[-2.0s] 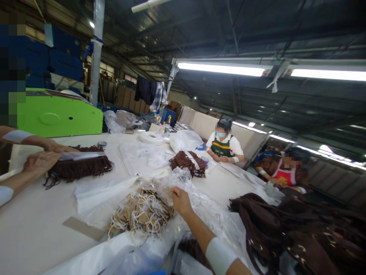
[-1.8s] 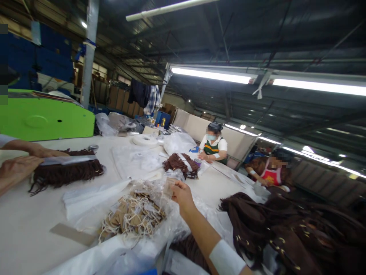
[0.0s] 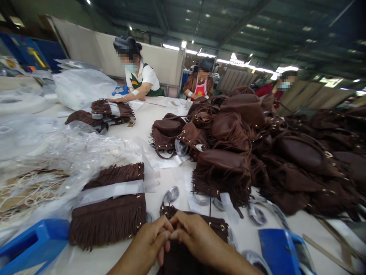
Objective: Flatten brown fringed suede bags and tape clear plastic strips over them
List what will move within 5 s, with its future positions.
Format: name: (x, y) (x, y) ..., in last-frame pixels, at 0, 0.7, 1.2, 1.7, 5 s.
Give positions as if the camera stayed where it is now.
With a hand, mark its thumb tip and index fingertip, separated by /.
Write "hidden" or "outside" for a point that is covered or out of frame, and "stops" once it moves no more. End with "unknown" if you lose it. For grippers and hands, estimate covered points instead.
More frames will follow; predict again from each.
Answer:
brown fringed suede bag: (192, 248) (186, 242) (184, 237) (183, 236) (178, 239)
coiled strap wrapped in plastic: (170, 196) (170, 196) (165, 190) (147, 194) hidden
left hand: (174, 230)/(173, 239) (166, 199)/(165, 193) (158, 199)/(161, 198) (152, 200)/(148, 199) unknown
right hand: (176, 233)/(173, 233) (172, 212)/(170, 213) (174, 203)/(173, 204) (164, 206)/(164, 204) (153, 215)/(153, 216)

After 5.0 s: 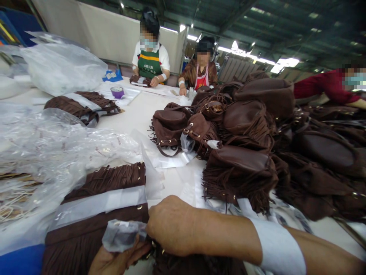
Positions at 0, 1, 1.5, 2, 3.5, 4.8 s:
brown fringed suede bag: (194, 265) (192, 267) (192, 266) (189, 272) outside outside
coiled strap wrapped in plastic: hidden (133, 229) (134, 226) (138, 218) (161, 206) (161, 206)
right hand: (161, 240)/(162, 242) (157, 250)/(155, 242) (158, 244)/(156, 237) (158, 255)/(154, 247) (163, 248)/(160, 245) (163, 250)/(159, 233)

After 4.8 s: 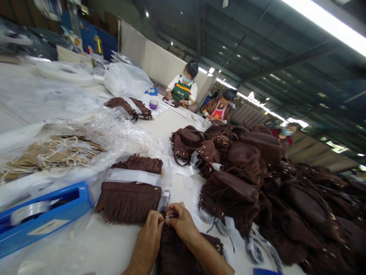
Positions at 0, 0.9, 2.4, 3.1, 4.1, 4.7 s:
brown fringed suede bag: (180, 256) (183, 250) (203, 243) (207, 242) stops
paper hang tag with white string: (181, 205) hidden hidden (175, 209) (177, 206) (175, 212)
left hand: (161, 221)/(164, 223) (162, 221)/(166, 223) (172, 214)/(168, 211) (169, 205)/(164, 215) (171, 208)/(169, 199) (175, 210)/(170, 212)
right hand: (168, 223)/(166, 212) (169, 223)/(170, 209) (171, 209)/(171, 212) (184, 210)/(180, 202) (186, 206)/(184, 207) (169, 206)/(165, 208)

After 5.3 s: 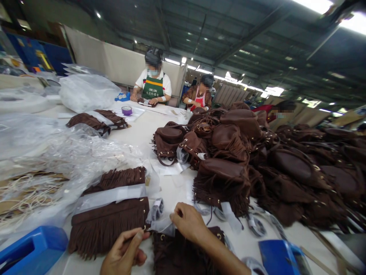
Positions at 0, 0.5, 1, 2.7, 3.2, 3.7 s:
brown fringed suede bag: (186, 256) (186, 256) (186, 256) outside outside (197, 245)
paper hang tag with white string: (165, 227) (144, 229) (138, 231) (116, 262) stops
left hand: (143, 231)/(141, 231) (152, 240)/(146, 225) (146, 246)/(152, 226) unknown
right hand: (174, 215)/(176, 218) (168, 218)/(170, 221) (162, 214)/(163, 217) (159, 221)/(165, 219) (164, 216)/(165, 218) (177, 243)/(175, 227)

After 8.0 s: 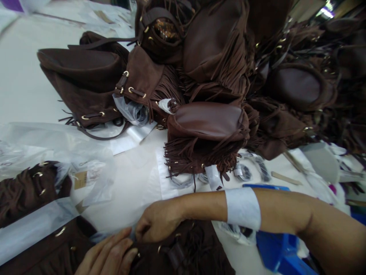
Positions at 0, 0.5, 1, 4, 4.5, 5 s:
brown fringed suede bag: (180, 252) (189, 215) (191, 270) (209, 252) (213, 263) (212, 274)
right hand: (146, 245)/(146, 252) (159, 255)/(166, 248) (222, 240)/(219, 231) (202, 231)/(200, 243) (229, 273)/(198, 250) (200, 267)/(173, 224)

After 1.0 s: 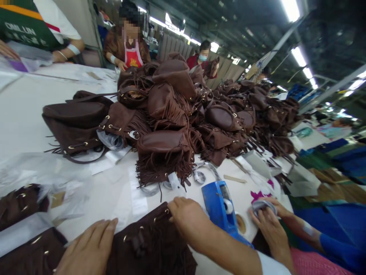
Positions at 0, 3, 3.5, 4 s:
brown fringed suede bag: (150, 248) (165, 234) (164, 235) (169, 255)
right hand: (173, 221)/(172, 216) (163, 223)/(159, 228) (173, 238)/(154, 230) (158, 250)/(141, 224)

